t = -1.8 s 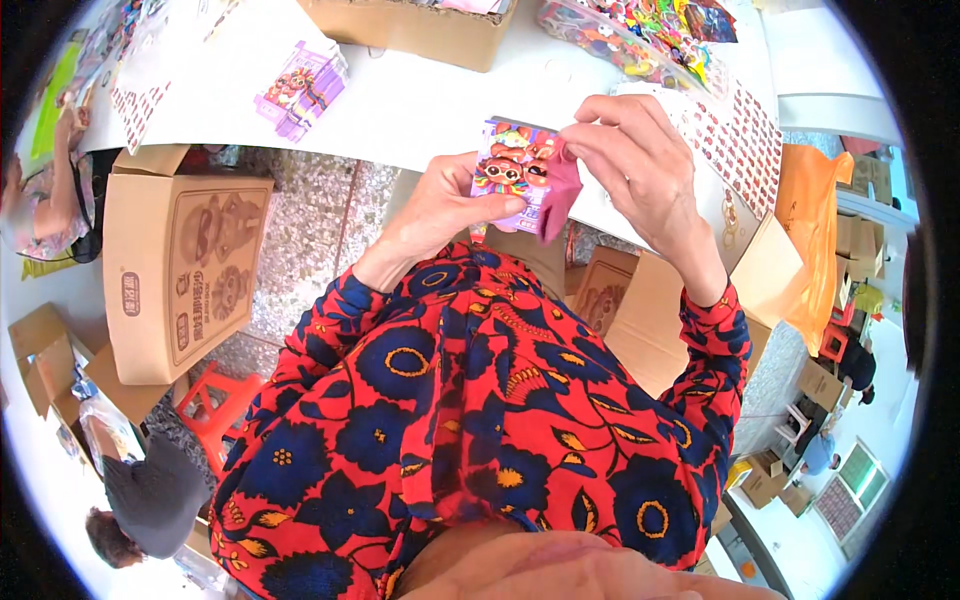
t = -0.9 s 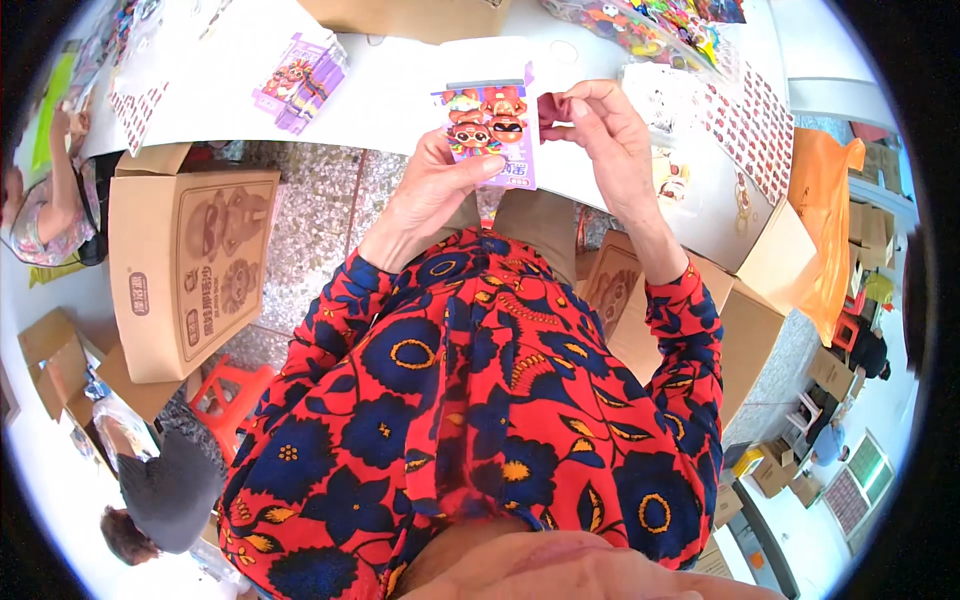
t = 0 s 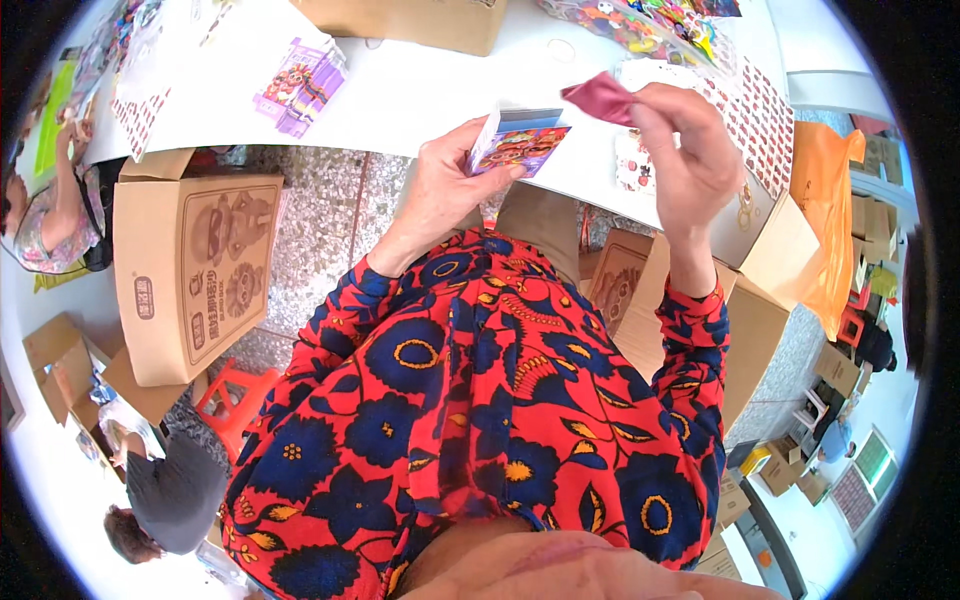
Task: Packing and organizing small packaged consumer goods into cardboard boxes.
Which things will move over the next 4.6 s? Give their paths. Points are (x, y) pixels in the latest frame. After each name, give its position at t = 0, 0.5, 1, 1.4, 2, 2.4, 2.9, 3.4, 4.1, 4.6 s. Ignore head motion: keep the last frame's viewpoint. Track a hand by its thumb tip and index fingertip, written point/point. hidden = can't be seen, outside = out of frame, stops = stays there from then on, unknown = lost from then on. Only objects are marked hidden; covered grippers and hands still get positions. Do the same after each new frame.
purple cartoon carton: (518, 147) (512, 156) (511, 152) (509, 115) (502, 116) (499, 129) (520, 129) (532, 159) (497, 157) (524, 168)
maroon balloon: (600, 97) (540, 150) hidden hidden hidden hidden hidden hidden hidden hidden
small green and red toy: hidden hidden hidden hidden hidden hidden (636, 30) (566, 148) hidden hidden
left hand: (517, 171)/(516, 129) (512, 177)/(513, 136) (518, 171)/(525, 136) (509, 137)/(508, 101) (503, 140)/(498, 104) (499, 154)/(495, 117) (515, 156)/(512, 117) (531, 183)/(537, 142) (499, 184)/(501, 152) (525, 194)/(528, 160)
right hand: (635, 113)/(640, 94) (569, 155)/(548, 136) (540, 192)/(523, 160) outside outside outside (655, 37)/(650, 22) (589, 152)/(589, 139) (668, 129)/(663, 110) (635, 147)/(643, 144)

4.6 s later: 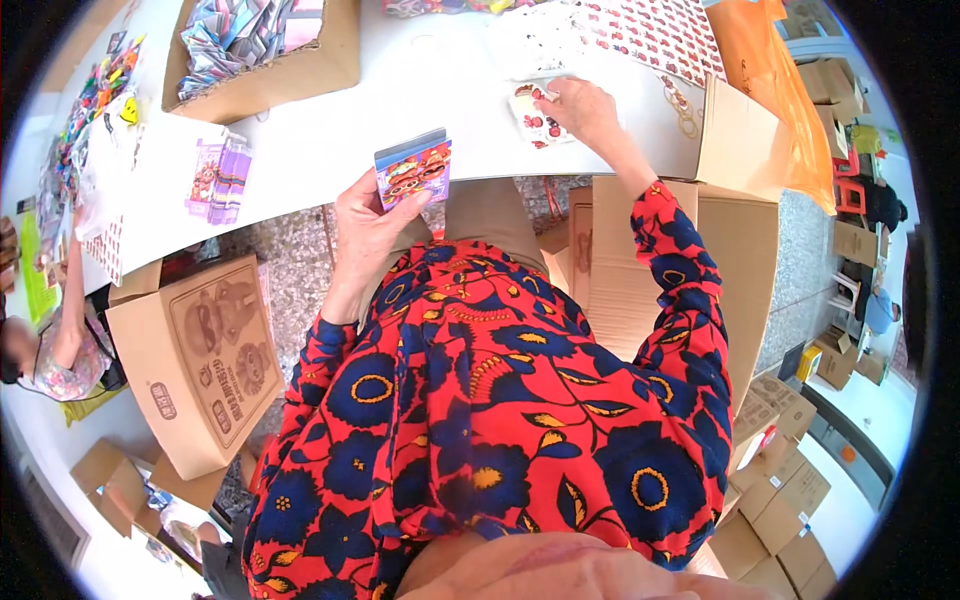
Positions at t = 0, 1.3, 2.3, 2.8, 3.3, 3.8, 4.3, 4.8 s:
purple cartoon carton: (414, 172) (439, 173) (436, 172) (448, 159) (441, 166) (425, 165) (407, 166) (404, 180)
small white packet: hidden hidden hidden (508, 74) (447, 138) (426, 133) (396, 123) hidden
left hand: (424, 196)/(415, 163) (440, 195)/(432, 170) (438, 192)/(429, 169) (451, 182)/(441, 164) (446, 192)/(438, 166) (432, 191)/(426, 156) (417, 179)/(359, 125) (418, 198)/(369, 138)
right hand: (541, 101)/(549, 94) (544, 53)/(538, 37) (558, 44)/(554, 28) (503, 83)/(505, 74) (455, 148)/(431, 128) (472, 161)/(455, 108) (432, 152)/(427, 102) (436, 168)/(430, 133)

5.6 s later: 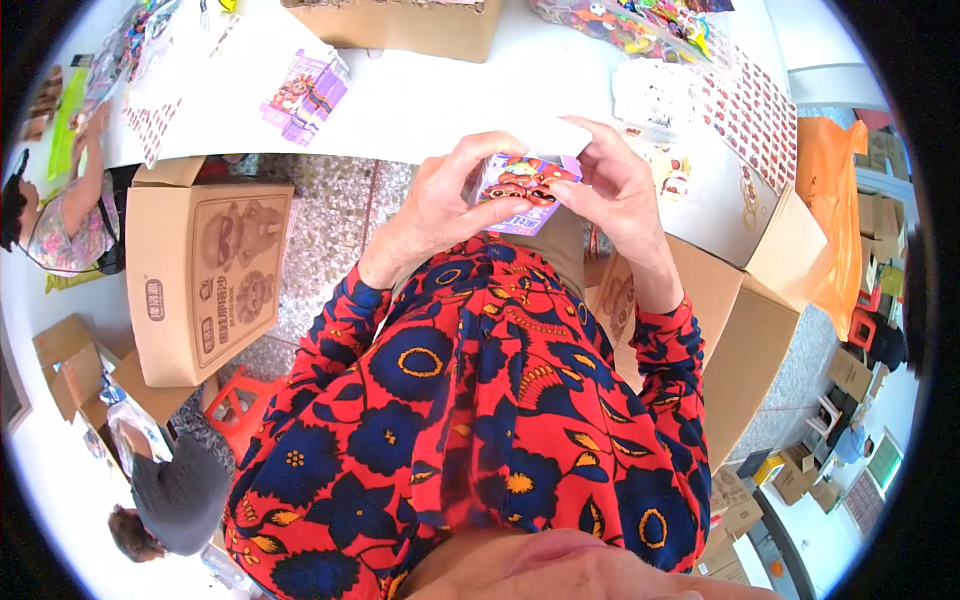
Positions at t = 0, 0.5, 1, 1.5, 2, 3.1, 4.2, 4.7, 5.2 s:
purple cartoon carton: (522, 189) (510, 190) (517, 192) (528, 194) (521, 195) (384, 105) (372, 97) stops
purple cartoon carton: (294, 91) (294, 91) (294, 91) (294, 91) (294, 91) (294, 91) (294, 91) (295, 84) (350, 90)
left hand: (518, 209)/(513, 149) (516, 195)/(512, 138) (521, 209)/(503, 143) (540, 223)/(550, 194) (534, 222)/(542, 195) (382, 109)/(356, 81) (330, 89)/(277, 60) (326, 91)/(279, 57) (398, 110)/(345, 70)
right hand: (555, 178)/(556, 119) (543, 180)/(529, 155) (545, 184)/(529, 152) (561, 166)/(549, 152) (557, 179)/(537, 155) (536, 191)/(527, 171) (515, 202)/(504, 187) (513, 200)/(502, 185) (497, 156)/(486, 132)

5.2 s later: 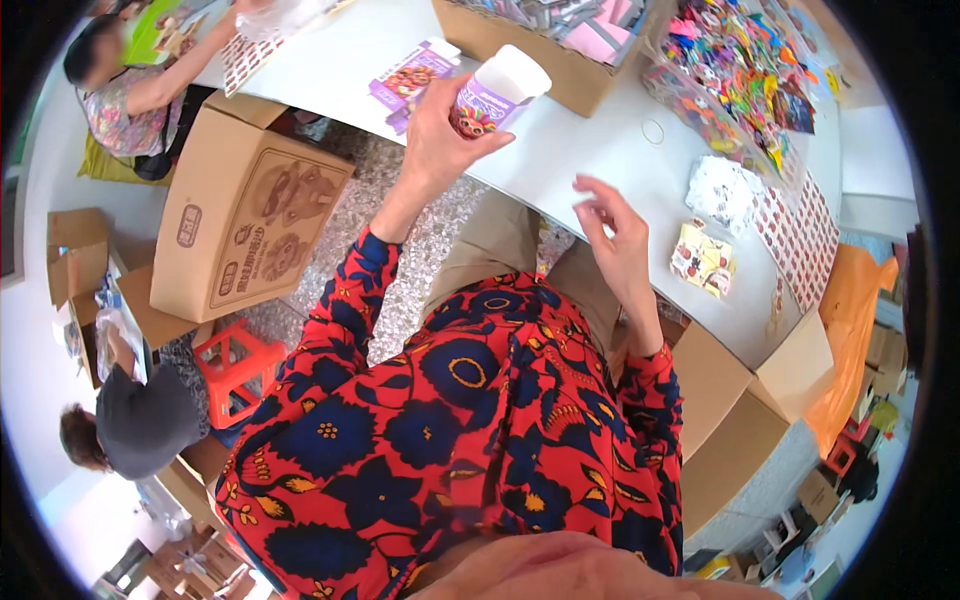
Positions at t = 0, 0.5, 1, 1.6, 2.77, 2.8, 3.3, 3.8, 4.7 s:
purple cartoon carton: (487, 105) (592, 175) (607, 191) (613, 203) (607, 203) (608, 201) (607, 194) (612, 195) (611, 247)
left hand: (509, 138)/(472, 80) (600, 195)/(563, 137) (607, 206)/(585, 128) (610, 214)/(591, 139) (602, 229)/(590, 140) (602, 228)/(589, 139) (599, 215)/(592, 142) (604, 215)/(594, 141) (600, 211)/(599, 189)
right hand: (581, 211)/(578, 185) (580, 191)/(614, 151) (593, 195)/(625, 170) (617, 203)/(634, 140) (626, 198)/(611, 172) (626, 198)/(610, 169) (641, 195)/(625, 176) (633, 193)/(630, 176) (619, 221)/(614, 196)

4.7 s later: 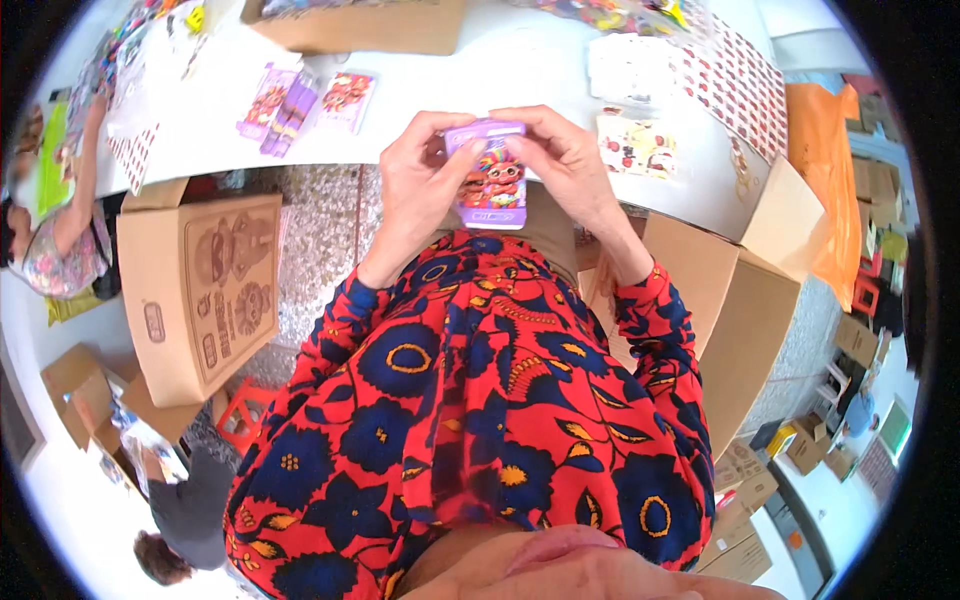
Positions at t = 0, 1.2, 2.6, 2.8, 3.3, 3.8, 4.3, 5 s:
purple cartoon carton: (490, 177) (523, 179) (489, 146) (471, 132) (442, 114) (419, 114) (447, 120) (452, 125)
pink and silver foil pouch: hidden hidden outside outside outside outside (430, 26) (470, 97)
left hand: (481, 143)/(471, 122) (503, 189)/(529, 132) (499, 164)/(501, 133) (483, 146)/(485, 117) (452, 129)/(448, 100) (430, 128)/(425, 98) (460, 144)/(455, 109) (468, 151)/(462, 121)
right hand: (509, 144)/(492, 121) (540, 145)/(518, 144) (519, 141)/(516, 110) (561, 48)/(548, 24) outside outside outside (554, 73)/(542, 59)

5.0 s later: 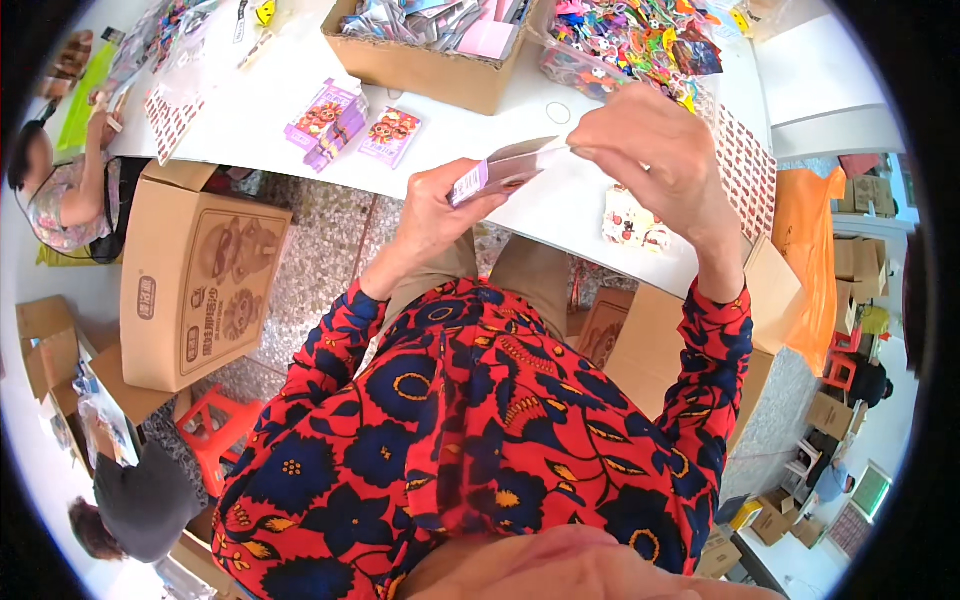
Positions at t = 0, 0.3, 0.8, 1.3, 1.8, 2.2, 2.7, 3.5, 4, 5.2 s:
purple cartoon carton: (489, 177) (482, 174) (507, 185) (504, 169) (499, 168) (495, 165) (506, 154) (525, 193) (525, 190) (523, 222)
pink and silver foil pouch: (528, 154) (521, 159) (512, 156) (509, 146) (503, 149) (498, 146) (511, 130) hidden hidden hidden
bright pink balloon: hidden hidden (570, 7) (570, 7) (570, 7) (562, 6) (594, 19) (550, 172) (529, 160) hidden
left hand: (499, 203)/(498, 175) (492, 189)/(485, 162) (516, 207)/(515, 179) (512, 188)/(513, 161) (504, 186)/(507, 169) (502, 185)/(502, 163) (511, 177)/(511, 154) (532, 220)/(531, 196) (532, 219)/(535, 193) (529, 245)/(531, 217)
right hand: (593, 148)/(588, 136) (579, 161)/(568, 147) (555, 145)/(553, 130) (623, 48)/(614, 35) (591, 52)/(592, 41) (564, 19)/(565, 7) (624, 30)/(617, 35) (581, 173)/(579, 159) (570, 182)/(552, 152) (552, 249)/(540, 222)

